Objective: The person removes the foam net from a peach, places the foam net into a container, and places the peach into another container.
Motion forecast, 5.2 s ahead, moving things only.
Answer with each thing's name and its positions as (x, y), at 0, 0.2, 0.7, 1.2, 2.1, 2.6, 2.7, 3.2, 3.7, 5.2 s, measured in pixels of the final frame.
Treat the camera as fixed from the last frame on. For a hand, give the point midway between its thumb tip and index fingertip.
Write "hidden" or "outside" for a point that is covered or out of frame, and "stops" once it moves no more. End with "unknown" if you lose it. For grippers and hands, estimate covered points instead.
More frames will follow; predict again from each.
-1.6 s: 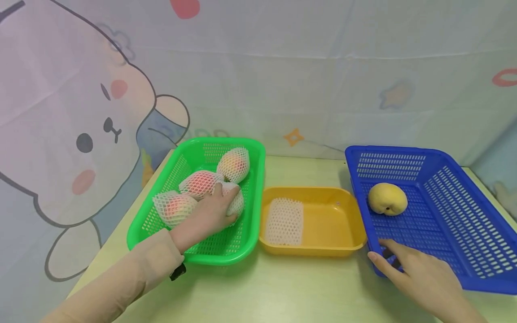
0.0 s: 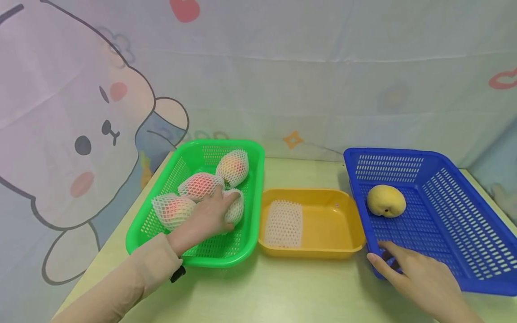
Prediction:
yellow-pink peach: (231, 206) (231, 205) (230, 203) (232, 202) (248, 204) (260, 207) (263, 208) (274, 215) (284, 222) (291, 229)
white foam net: (232, 205) (232, 204) (231, 201) (232, 200) (248, 201) (261, 204) (264, 206) (276, 212) (287, 218) (293, 227)
left hand: (236, 208) (236, 207) (234, 203) (235, 201) (252, 204) (263, 208) (267, 209) (275, 214) (286, 222) (290, 230)
right hand: (364, 246) (364, 246) (364, 246) (364, 246) (364, 246) (364, 247) (364, 246) (365, 246) (364, 246) (353, 235)

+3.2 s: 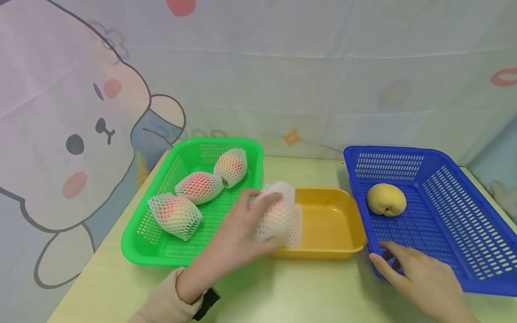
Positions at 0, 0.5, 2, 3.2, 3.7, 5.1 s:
yellow-pink peach: (273, 215) (283, 222) (291, 230) (295, 238) (296, 245) (298, 251)
white foam net: (275, 213) (286, 219) (292, 227) (297, 235) (300, 242) (304, 249)
left hand: (275, 214) (285, 223) (289, 230) (293, 239) (296, 245) (296, 247)
right hand: (365, 246) (364, 246) (353, 235) (328, 219) (328, 221) (324, 234)

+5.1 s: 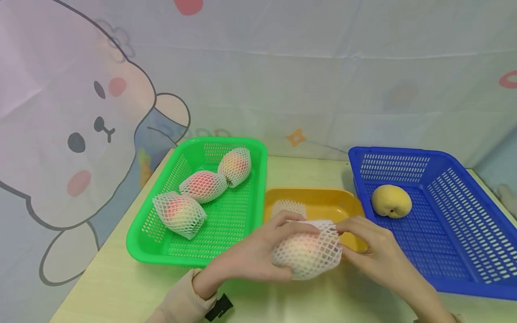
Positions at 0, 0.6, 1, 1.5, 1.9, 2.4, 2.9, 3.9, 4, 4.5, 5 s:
yellow-pink peach: (302, 251) (300, 252) (300, 248) (304, 249) (306, 249) (308, 249) (318, 244) (323, 240) stops
white foam net: (308, 249) (305, 250) (304, 247) (307, 248) (307, 248) (308, 249) (312, 243) (314, 239) stops
left hand: (301, 247) (300, 244) (296, 235) (299, 238) (299, 238) (298, 238) (294, 230) (295, 230) (295, 231) stops
right hand: (329, 235) (319, 240) (317, 242) (314, 244) (312, 245) (313, 247) (319, 243) (325, 238) stops

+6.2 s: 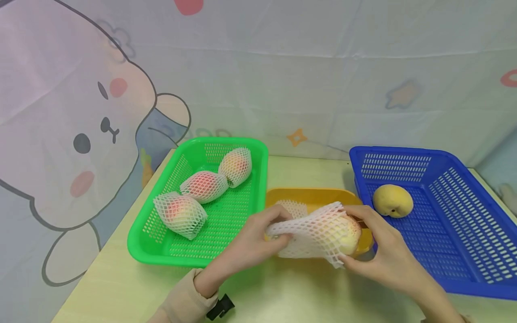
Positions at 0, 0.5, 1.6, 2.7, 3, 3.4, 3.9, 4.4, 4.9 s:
yellow-pink peach: (337, 234) (344, 231) (359, 225) (375, 225) (379, 225) (385, 225) (391, 222) (396, 217) (398, 214)
white foam net: (313, 234) (312, 233) (307, 223) (313, 210) (318, 213) (320, 212) (320, 209) (318, 208) (316, 206)
left hand: (289, 229) (287, 226) (281, 217) (292, 222) (295, 223) (306, 220) (312, 212) (318, 212) (324, 209)
right hand: (333, 231) (336, 227) (350, 222) (365, 223) (370, 224) (375, 224) (381, 222) (385, 216) (385, 212)

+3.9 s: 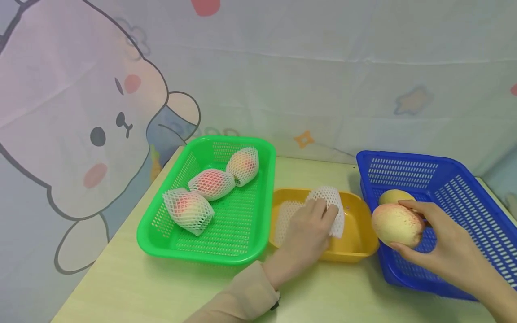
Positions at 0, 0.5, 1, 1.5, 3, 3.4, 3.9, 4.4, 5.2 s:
white foam net: (326, 210) (323, 209) (321, 207) (316, 209) (318, 219) (318, 220) (319, 222) (319, 222) (324, 223)
left hand: (318, 213) (324, 214) (330, 211) (323, 214) (327, 228) (332, 228) (332, 223) (332, 225) (336, 226)
right hand: (387, 226) (391, 220) (391, 216) (385, 215) (380, 225) stops

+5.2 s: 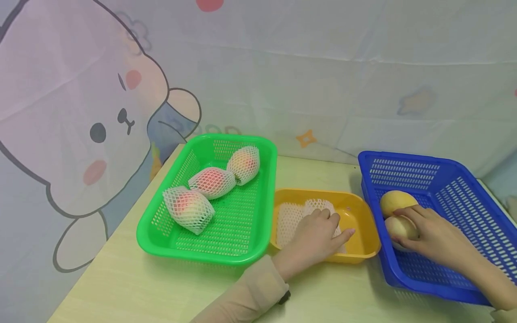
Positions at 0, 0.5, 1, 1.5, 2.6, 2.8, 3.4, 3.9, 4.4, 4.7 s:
left hand: (337, 227) (339, 227) (338, 229) (334, 232) (325, 243) (322, 243) (316, 246) (312, 246) (306, 245) (303, 244)
right hand: (383, 223) (383, 223) (382, 224) (383, 224) (383, 226) (381, 228) (378, 232) (377, 239) (373, 239) (372, 242)

